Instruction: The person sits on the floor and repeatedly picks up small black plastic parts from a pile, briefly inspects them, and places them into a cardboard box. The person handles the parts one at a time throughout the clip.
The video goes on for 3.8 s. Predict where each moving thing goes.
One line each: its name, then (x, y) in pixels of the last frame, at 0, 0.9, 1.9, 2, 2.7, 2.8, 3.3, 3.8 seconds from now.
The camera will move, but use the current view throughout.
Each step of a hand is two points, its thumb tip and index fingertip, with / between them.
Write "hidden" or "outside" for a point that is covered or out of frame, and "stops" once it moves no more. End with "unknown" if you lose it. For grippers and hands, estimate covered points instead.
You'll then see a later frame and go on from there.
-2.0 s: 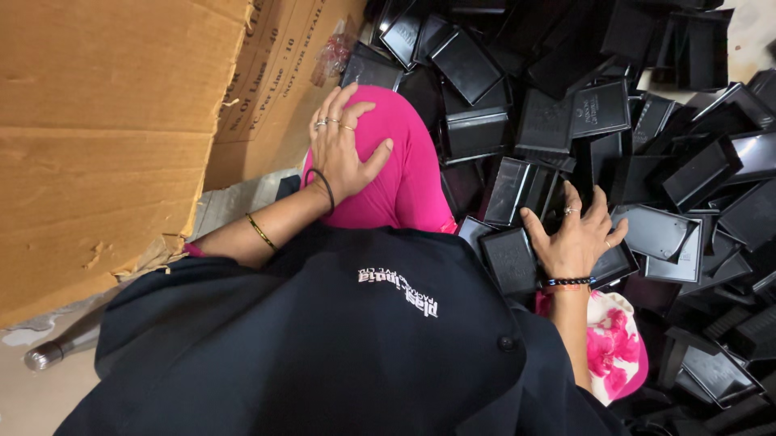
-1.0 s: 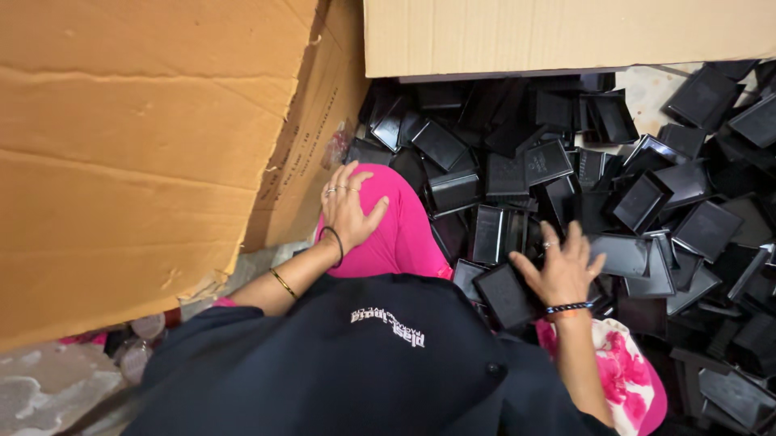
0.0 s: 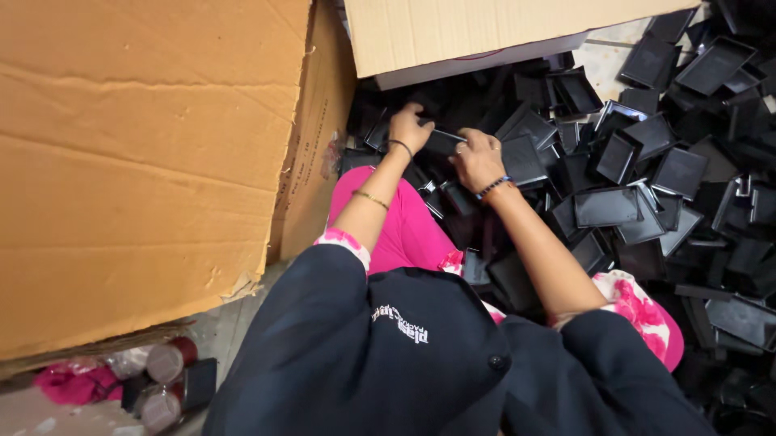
black plastic case: (446, 137) (496, 247) (521, 196) (536, 181) (481, 202) (476, 196) (525, 182) hidden
left hand: (437, 119)/(424, 103) (486, 218)/(493, 219) (517, 184)/(525, 195) (535, 201)/(525, 179) (466, 151)/(495, 167) (460, 151)/(490, 170) (528, 196)/(504, 155) (507, 63)/(502, 47)
right hand: (450, 158)/(455, 145) (487, 277)/(508, 226) (523, 199)/(538, 183) (537, 187)/(551, 176) (472, 227)/(494, 198) (465, 237)/(493, 204) (509, 228)/(522, 217) (527, 211)/(536, 203)

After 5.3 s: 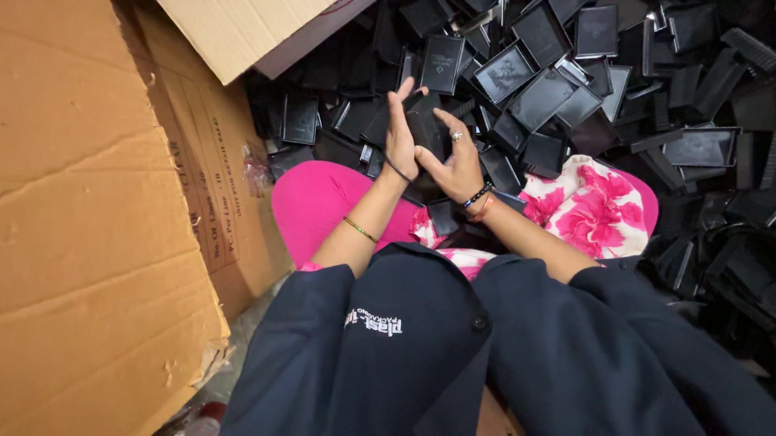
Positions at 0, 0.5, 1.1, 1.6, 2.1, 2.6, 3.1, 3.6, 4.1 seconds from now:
black plastic case: (426, 127) (424, 129) (444, 128) (383, 41) hidden hidden hidden hidden hidden
black plastic case: hidden hidden hidden hidden hidden hidden (403, 61) (410, 90) (406, 99)
left hand: (387, 98)/(411, 79) (388, 97)/(418, 88) (436, 117)/(411, 112) (391, 28)/(373, 14) (401, 84)/(361, 65) (413, 91)/(400, 65) (419, 82)/(400, 61) (383, 41)/(390, 44) (397, 45)/(406, 55)
right hand: (418, 150)/(438, 110) (416, 151)/(428, 115) (450, 151)/(449, 127) (453, 125)/(458, 103) (402, 93)/(416, 49) (435, 99)/(445, 64) (476, 95)/(472, 79) (416, 116)/(410, 90) (456, 105)/(464, 55)

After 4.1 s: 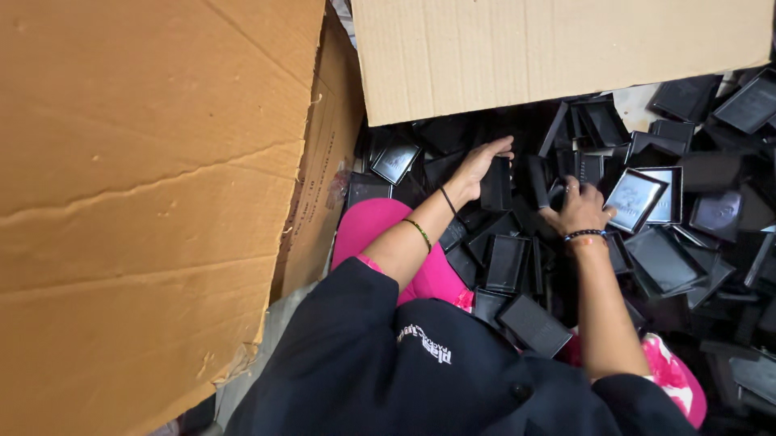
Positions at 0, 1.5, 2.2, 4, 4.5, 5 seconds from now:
black plastic case: (496, 183) (483, 170) (481, 175) hidden hidden hidden
left hand: (513, 136)/(516, 146) (469, 114)/(495, 131) (475, 115)/(506, 140) (469, 124)/(490, 132) (472, 125)/(483, 123) (487, 129)/(490, 126)
right hand: (537, 208)/(568, 169) (527, 127)/(557, 118) (509, 158)/(565, 102) outside (568, 88)/(576, 74) (576, 105)/(583, 82)

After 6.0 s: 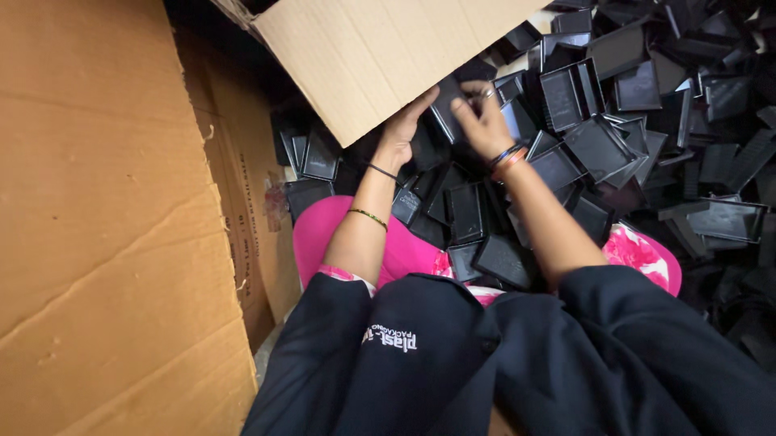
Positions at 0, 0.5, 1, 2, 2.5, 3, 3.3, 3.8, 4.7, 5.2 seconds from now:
black plastic case: (450, 109) (430, 121) (437, 120) hidden hidden hidden hidden hidden hidden hidden
black plastic case half: hidden hidden hidden hidden hidden (498, 67) (514, 129) hidden hidden hidden
left hand: (431, 85)/(429, 75) (394, 85)/(398, 78) (432, 94)/(438, 78) (445, 103)/(436, 87) (443, 109)/(428, 104) (451, 110)/(439, 101) (444, 132)/(439, 118) (457, 124)/(424, 134) (426, 90)/(444, 89) (426, 79)/(439, 84)
right hand: (436, 96)/(455, 66) (424, 140)/(440, 104) (444, 126)/(444, 106) unknown

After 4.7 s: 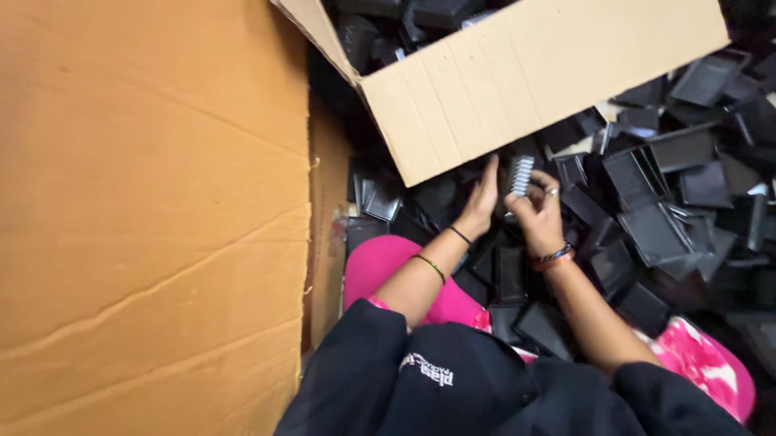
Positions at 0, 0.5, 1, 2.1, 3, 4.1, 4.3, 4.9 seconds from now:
left hand: (493, 157)/(509, 159) (494, 148)/(505, 154) (488, 149)/(516, 154) (476, 145)/(499, 157) (459, 152)/(470, 151) (472, 158)/(479, 153) (474, 160)/(482, 157) (491, 166)/(512, 169)
right hand: (510, 199)/(528, 174) (504, 206)/(529, 183) (505, 203)/(517, 180) (503, 206)/(518, 180) (690, 73)/(708, 77) (541, 142)/(545, 136) (555, 135)/(566, 130) (536, 135)/(551, 119)

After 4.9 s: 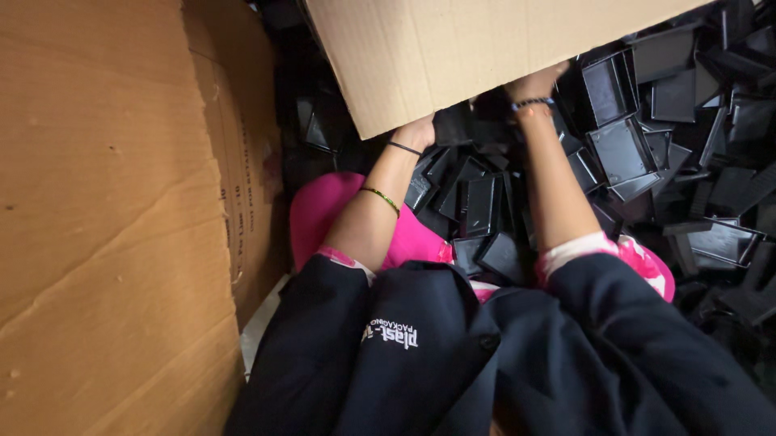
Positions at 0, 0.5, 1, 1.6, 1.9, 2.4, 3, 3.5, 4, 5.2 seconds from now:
black ribbed plastic case: hidden (478, 115) (453, 121) (541, 116) hidden hidden hidden hidden hidden hidden
black plastic lid with lettering: (506, 257) (506, 257) (506, 257) (506, 257) (506, 257) (506, 257) (471, 203) (490, 255) (491, 300) hidden
black plastic case half: hidden hidden hidden hidden hidden hidden (406, 124) (443, 210) (435, 235) hidden
left hand: (447, 72)/(470, 75) (455, 72)/(460, 69) (439, 70)/(455, 69) (433, 63)/(433, 52) (420, 53)/(429, 53) (453, 59)/(459, 66) (383, 74)/(397, 73) (459, 197)/(468, 190) (417, 181)/(465, 175) unknown
right hand: (502, 31)/(520, 8) (467, 134)/(489, 98) (441, 148)/(465, 103) (543, 150)/(563, 136) (752, 57)/outside (489, 151)/(496, 131) (438, 207)/(465, 187) (512, 220)/(516, 201) (461, 272)/(489, 231) (540, 232)/(557, 220)

